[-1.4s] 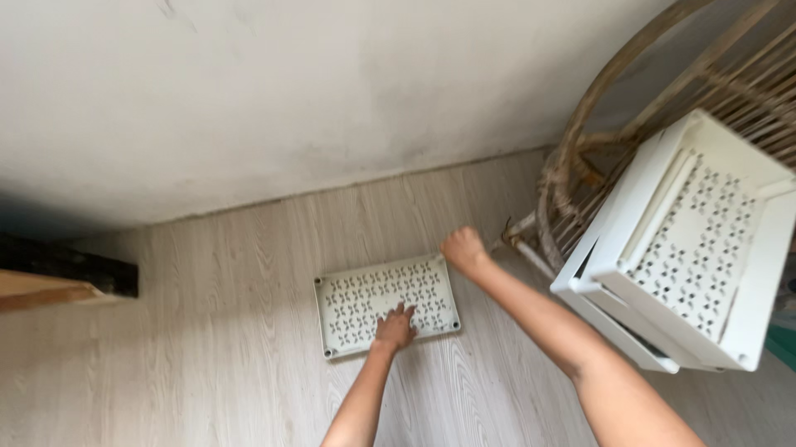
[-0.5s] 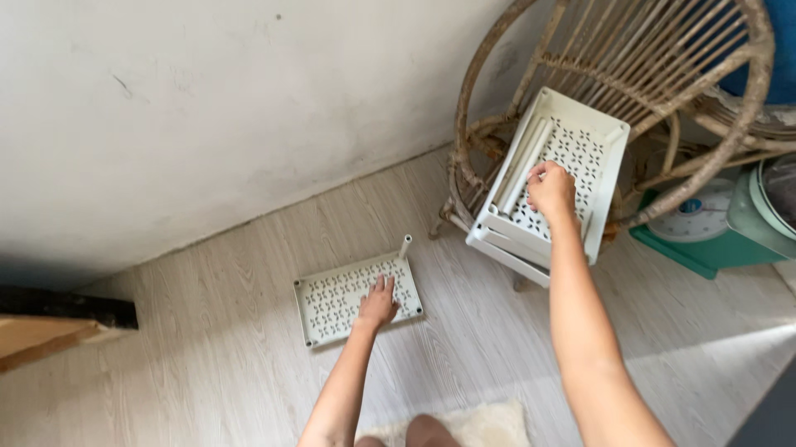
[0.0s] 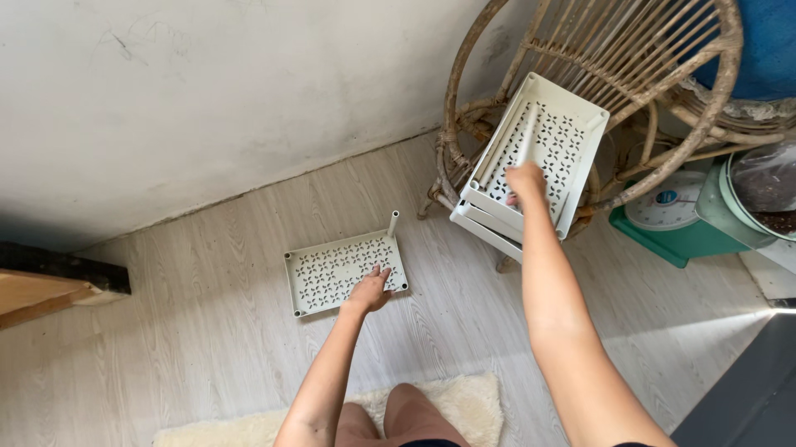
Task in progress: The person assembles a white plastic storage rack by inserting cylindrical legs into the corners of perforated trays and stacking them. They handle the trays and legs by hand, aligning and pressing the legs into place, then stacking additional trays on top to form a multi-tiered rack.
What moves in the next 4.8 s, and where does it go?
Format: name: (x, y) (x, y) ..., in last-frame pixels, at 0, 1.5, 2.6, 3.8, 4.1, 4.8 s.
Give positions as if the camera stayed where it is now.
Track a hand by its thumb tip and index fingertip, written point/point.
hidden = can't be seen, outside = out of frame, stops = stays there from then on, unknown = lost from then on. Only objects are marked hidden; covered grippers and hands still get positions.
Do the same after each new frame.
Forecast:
white plastic tube leg: (526, 147) (413, 293) (416, 263) stops
white plastic tube leg: hidden hidden (490, 180) (299, 244) (293, 250) (273, 256)
left hand: (391, 293)/(388, 267) (386, 329)/(383, 311) (455, 222)/(470, 184) (313, 340)/(308, 317) (321, 335)/(315, 312) (320, 334)/(311, 315)
right hand: (510, 166)/(514, 173) (428, 297)/(427, 299) (497, 179)/(490, 170) (317, 243)/(320, 243) (309, 248)/(313, 248) (285, 250)/(286, 251)

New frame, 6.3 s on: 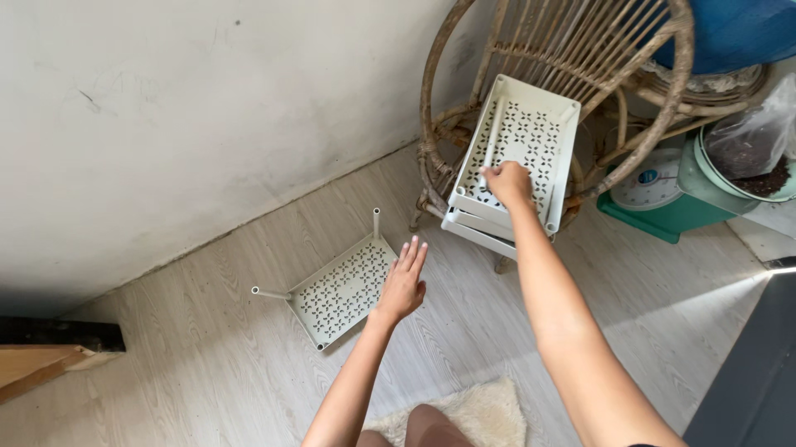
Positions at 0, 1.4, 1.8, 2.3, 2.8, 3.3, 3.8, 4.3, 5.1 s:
white plastic tube leg: (377, 223) (377, 223) (377, 223) (377, 223) (377, 223) (377, 223) (377, 223) (377, 223) (384, 239)
white plastic tube leg: (407, 284) (407, 284) (407, 284) (407, 284) (407, 284) (407, 284) (420, 296) (417, 292) (421, 286)
white plastic tube leg: (491, 143) (289, 344) (314, 354) (311, 350) (296, 352) (301, 351) hidden hidden (300, 347)
left hand: (417, 286)/(423, 244) (304, 339)/(308, 320) (294, 390)/(289, 370) (297, 387)/(293, 370) (313, 374)/(310, 359) (301, 340)/(300, 345) (316, 348)/(319, 347) (315, 355)/(319, 355) (282, 285)/(283, 286)
right hand: (484, 171)/(495, 179) (317, 331)/(320, 321) (344, 343)/(350, 341) (343, 342)/(348, 340) (327, 348)/(331, 350) (320, 356)/(320, 331) (441, 292)/(445, 294) (439, 297)/(442, 300) (402, 230)/(406, 231)

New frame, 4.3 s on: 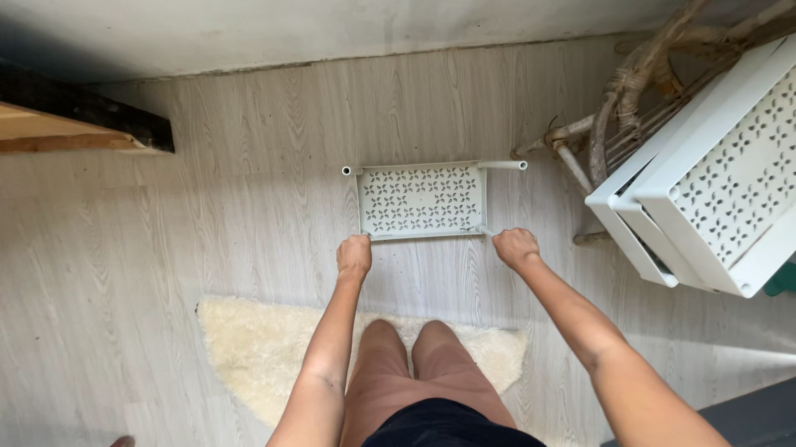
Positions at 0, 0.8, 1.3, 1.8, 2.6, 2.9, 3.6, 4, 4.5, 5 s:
white perforated plastic tray: (728, 174) (728, 174) (728, 174) (727, 131) (584, 158) (469, 230) (444, 217) (442, 196) (440, 199) (437, 200)
white plastic tube leg: (501, 164) (482, 162) (490, 162) (532, 173) (532, 173) (532, 173) (532, 173) hidden hidden hidden
left hand: (358, 248)/(362, 249) (348, 163)/(348, 165) (343, 163)/(344, 160) (431, 184)/(411, 142) (449, 136)/(423, 76) (372, 192)/(372, 183) (344, 174)/(353, 177) (348, 143)/(347, 156) stops
right hand: (506, 246)/(505, 250) (503, 159)/(505, 161) (507, 163)/(506, 163) (736, 187)/(774, 179) (766, 201)/(768, 175) (598, 197)/(597, 182) (545, 167)/(536, 171) (539, 136)/(532, 144) (537, 138)/(529, 147) (533, 141)/(526, 149)

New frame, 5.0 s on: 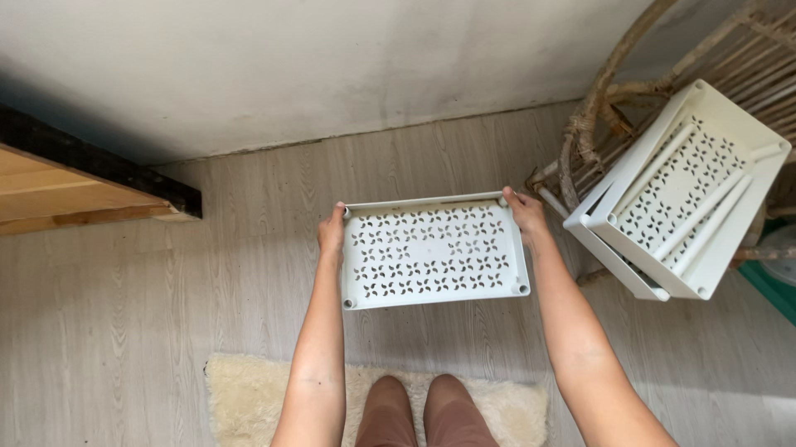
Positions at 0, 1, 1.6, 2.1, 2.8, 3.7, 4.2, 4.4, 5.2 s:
white perforated plastic tray: (432, 251) (435, 258) (418, 240) (418, 239) (423, 244) (436, 246) stops
left hand: (341, 204)/(344, 216) (351, 213)/(334, 220) (482, 289)/(484, 282) (473, 286)/(476, 283) (469, 292)/(478, 283) (374, 297)/(370, 286) (377, 235)/(352, 232) (383, 234)/(359, 236) (379, 233)/(337, 217)
right hand: (507, 189)/(505, 197) (506, 201)/(513, 207) (499, 285)/(502, 270) (504, 281)/(505, 266) (512, 270)/(515, 263) (389, 303)/(381, 300) (503, 232)/(517, 218) (512, 210)/(533, 204) (500, 212)/(516, 214)

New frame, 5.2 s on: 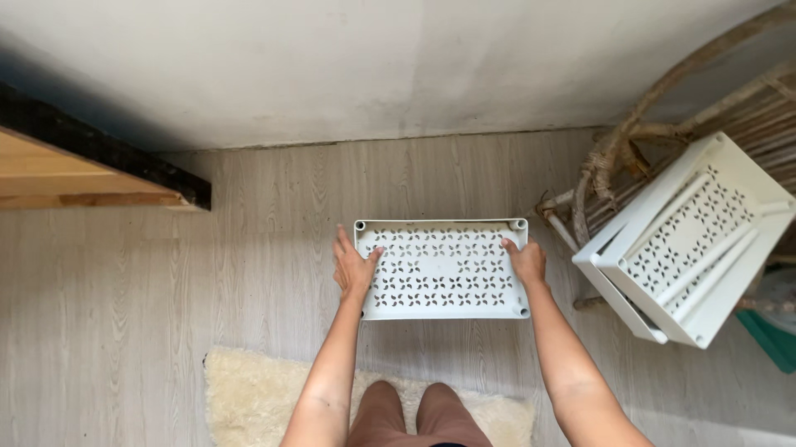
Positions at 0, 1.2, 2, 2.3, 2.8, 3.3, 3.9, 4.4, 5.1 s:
white plastic tube leg: (703, 263) (703, 263) (694, 243) (725, 229) (565, 237) (540, 229) (550, 240) (565, 224) (565, 224)
white plastic tube leg: (715, 276) (715, 276) (715, 276) (715, 276) (715, 276) (715, 276) (715, 276) (715, 276) (688, 254)
left hand: (380, 248)/(340, 227) (431, 289)/(443, 243) (410, 298)/(412, 301) (420, 307)/(421, 293) (445, 292)/(458, 254) (437, 285)/(448, 261) (435, 287)/(450, 260) (432, 284)/(446, 256) (453, 311)/(456, 311)
right hand: (501, 238)/(517, 241) (497, 246)/(501, 234) (645, 258)/(653, 262) (628, 226)/(639, 219) (526, 229)/(531, 227) (507, 234)/(511, 228) (560, 212)/(546, 234) (615, 205)/(620, 195) (641, 264)/(638, 273)

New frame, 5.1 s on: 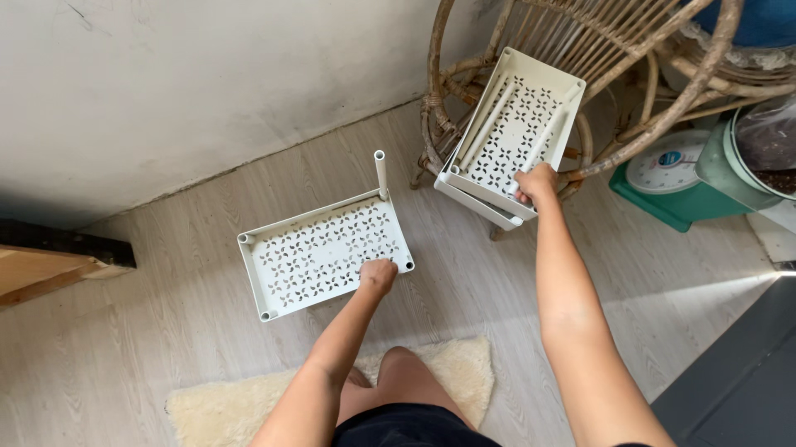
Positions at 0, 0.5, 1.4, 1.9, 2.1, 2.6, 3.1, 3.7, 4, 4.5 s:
white plastic tube leg: (536, 151) (435, 215) (414, 239) (410, 218) (408, 235) (419, 232) stops
white plastic tube leg: (488, 125) (488, 125) (488, 125) (488, 125) (488, 125) (488, 125) (500, 139) (485, 78) (348, 92) (223, 206)
left hand: (383, 278)/(387, 277) (380, 265)/(381, 264) (376, 268)/(382, 259) (381, 250)/(382, 245) (387, 238)/(387, 237) (387, 252)/(386, 251) (387, 262)/(386, 260) (279, 282)/(269, 263) (297, 294)/(272, 269) (301, 287)/(277, 265)
right hand: (514, 176)/(517, 185) (493, 150)/(490, 172) (425, 227)/(434, 244) (416, 207)/(421, 223) (412, 215)/(424, 230) (460, 136)/(461, 132) (484, 156)/(509, 140) (480, 100)/(477, 79) (336, 102)/(339, 106) (218, 157)/(230, 187)

